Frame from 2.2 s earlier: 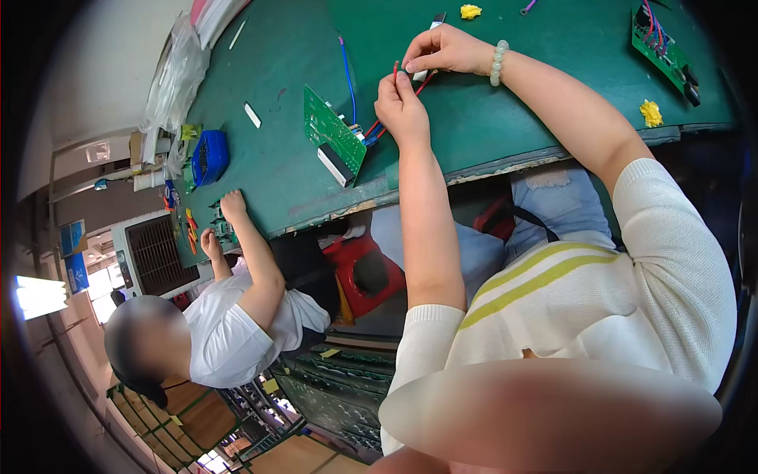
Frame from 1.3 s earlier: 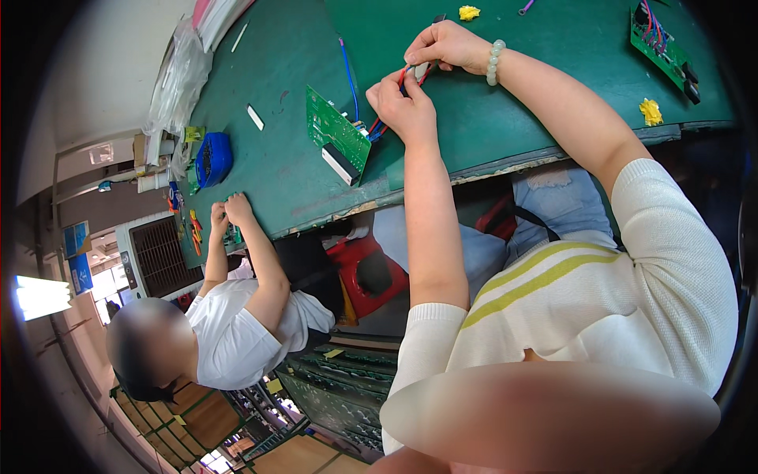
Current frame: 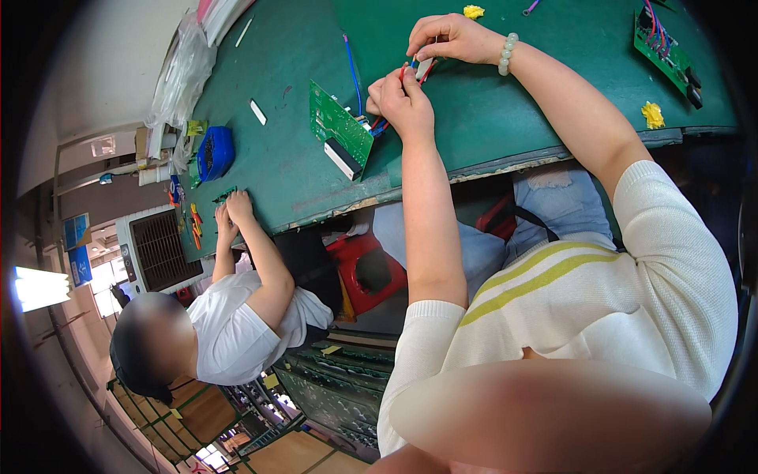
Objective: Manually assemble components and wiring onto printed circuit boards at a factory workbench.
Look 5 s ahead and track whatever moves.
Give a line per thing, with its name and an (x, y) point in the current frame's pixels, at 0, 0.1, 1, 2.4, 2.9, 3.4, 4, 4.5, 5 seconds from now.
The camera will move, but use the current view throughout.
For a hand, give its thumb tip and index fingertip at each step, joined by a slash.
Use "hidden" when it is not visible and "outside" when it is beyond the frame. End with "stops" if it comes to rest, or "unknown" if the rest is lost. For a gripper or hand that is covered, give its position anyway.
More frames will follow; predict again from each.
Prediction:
green circuit board with red and blue wires: (341, 129) (341, 129) (342, 128) (340, 130) (341, 128) (341, 130) (341, 129) (353, 117) (351, 120)
white label strip with dark end: (425, 64) (426, 64) (432, 44) (431, 52) (433, 42) (433, 42) (441, 37) stops
left hand: (411, 71)/(410, 71) (414, 71)/(412, 71) (425, 73)/(422, 76) (416, 74)/(414, 73) (419, 75)/(419, 75) (417, 75)/(418, 74) (418, 73)/(417, 70) (437, 67)/(432, 67) (433, 61)/(426, 65)
right hand: (422, 58)/(417, 55) (423, 58)/(418, 56) (429, 58)/(434, 55) (430, 60)/(430, 59) (428, 58)/(435, 61) (426, 52)/(433, 63) (425, 59)/(426, 60) (450, 42)/(459, 46) (442, 42)/(448, 45)

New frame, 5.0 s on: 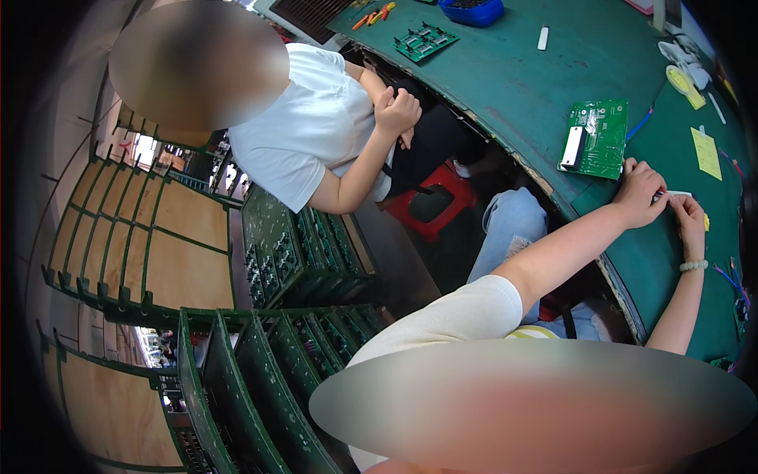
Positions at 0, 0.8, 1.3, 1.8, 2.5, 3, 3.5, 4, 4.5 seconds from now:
left hand: (665, 199)/(661, 194) (662, 195)/(661, 195) (660, 184)/(660, 182) (662, 191)/(656, 184) (665, 194)/(657, 184) (664, 196)/(656, 187) (652, 174)/(650, 176) (655, 183)/(651, 177) (654, 195)/(654, 188)
right hand: (674, 197)/(672, 202) (675, 192)/(673, 193) (676, 190)/(672, 189) (677, 188)/(671, 187) (677, 190)/(672, 189) (675, 194)/(669, 190) (672, 183)/(662, 180) (662, 207)/(663, 198) (663, 200)/(666, 198)

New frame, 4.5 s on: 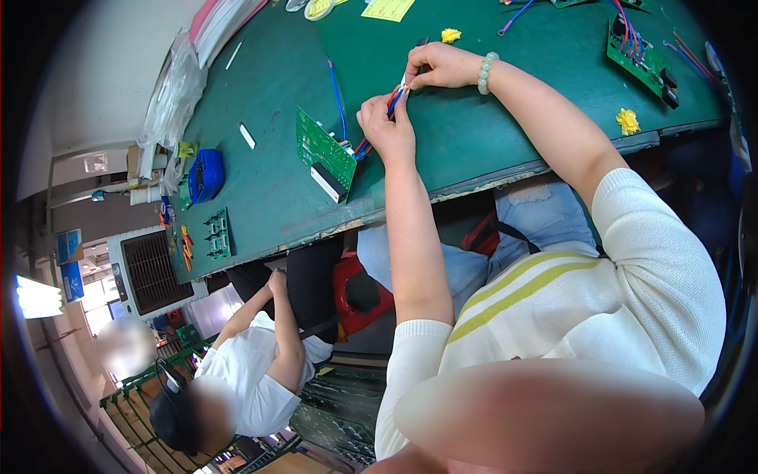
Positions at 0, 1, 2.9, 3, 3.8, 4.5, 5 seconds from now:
green circuit board with red and blue wires: (326, 154) (323, 154) (336, 142) (335, 143) (329, 149) (333, 145) (335, 144)
left hand: (405, 98)/(397, 96) (391, 98)/(395, 98) (420, 92)/(415, 94) (418, 93)/(414, 95) (403, 93)/(402, 94) (403, 91)/(401, 90) (410, 90)/(407, 93)
right hand: (414, 88)/(415, 82) (408, 91)/(400, 82) (428, 72)/(436, 74) (428, 72)/(435, 74) (414, 69)/(417, 72) (409, 74)/(408, 70) (418, 69)/(424, 69)

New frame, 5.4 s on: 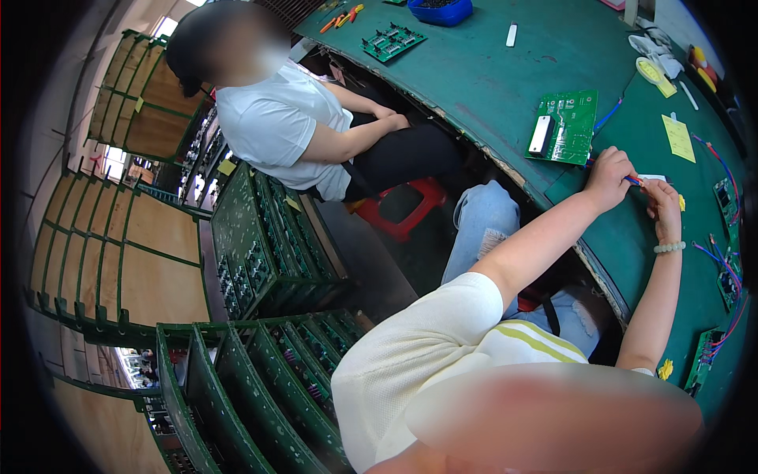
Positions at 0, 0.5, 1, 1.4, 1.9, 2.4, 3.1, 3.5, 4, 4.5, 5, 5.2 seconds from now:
left hand: (628, 181)/(630, 180) (634, 182)/(633, 181) (633, 178)/(633, 177) (631, 177)/(632, 175) (627, 177)/(633, 175) (627, 167)/(625, 166) (629, 172)/(627, 169) (622, 173)/(623, 173) (624, 168)/(625, 167) stops
right hand: (649, 180)/(646, 188) (648, 180)/(645, 185) (647, 178)/(643, 182) (646, 176)/(642, 181) (645, 177)/(638, 178) (646, 167)/(636, 175) (639, 179)/(641, 177) (635, 176)/(631, 180) (642, 171)/(632, 173) (634, 176)/(631, 168) (635, 177)/(635, 170) (635, 179)/(636, 174)

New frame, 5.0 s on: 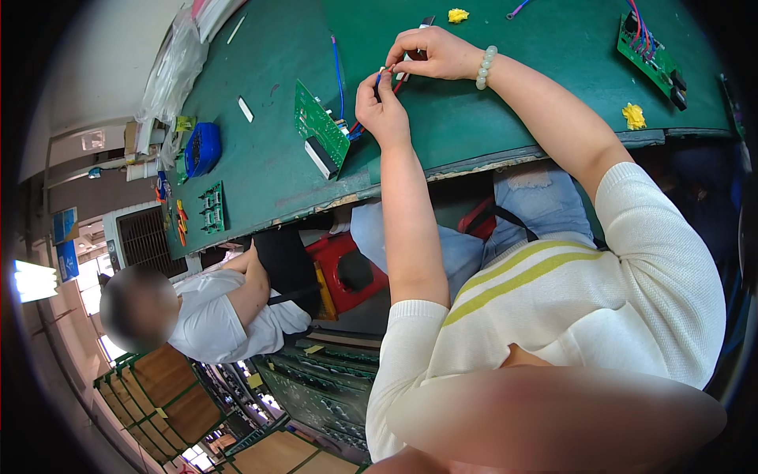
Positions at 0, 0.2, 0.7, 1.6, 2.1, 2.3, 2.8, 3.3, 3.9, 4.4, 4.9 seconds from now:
right hand: (400, 70)/(395, 65) (403, 70)/(401, 66) (407, 64)/(410, 65) (407, 69)/(409, 64) (410, 64)/(411, 68) (416, 61)/(403, 58) (408, 74)/(404, 64) (405, 66)/(408, 67) (407, 64)/(405, 61) (409, 61)/(409, 65) (409, 63)/(411, 69)

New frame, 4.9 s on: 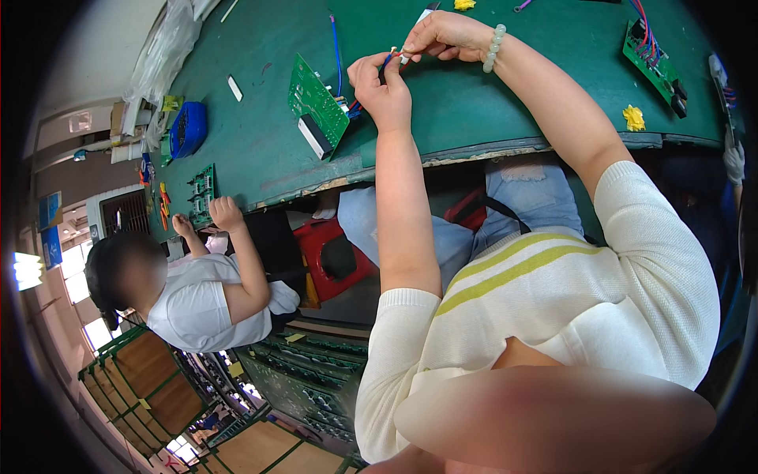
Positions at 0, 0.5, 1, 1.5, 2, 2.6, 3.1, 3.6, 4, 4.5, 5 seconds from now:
white label strip with dark end: (418, 30) (412, 43) (412, 40) (410, 47) (410, 46) (410, 40) (411, 41) (412, 42) (405, 53) (403, 55) (414, 36)
right hand: (409, 47)/(410, 53) (426, 44)/(421, 39) (413, 46)/(408, 41) (410, 48)/(409, 44) (406, 47)/(405, 55) (410, 49)/(402, 40) (409, 47)/(407, 39) (409, 49)/(411, 46) (404, 53)/(406, 55) (399, 53)/(398, 55) (414, 13)/(413, 19)

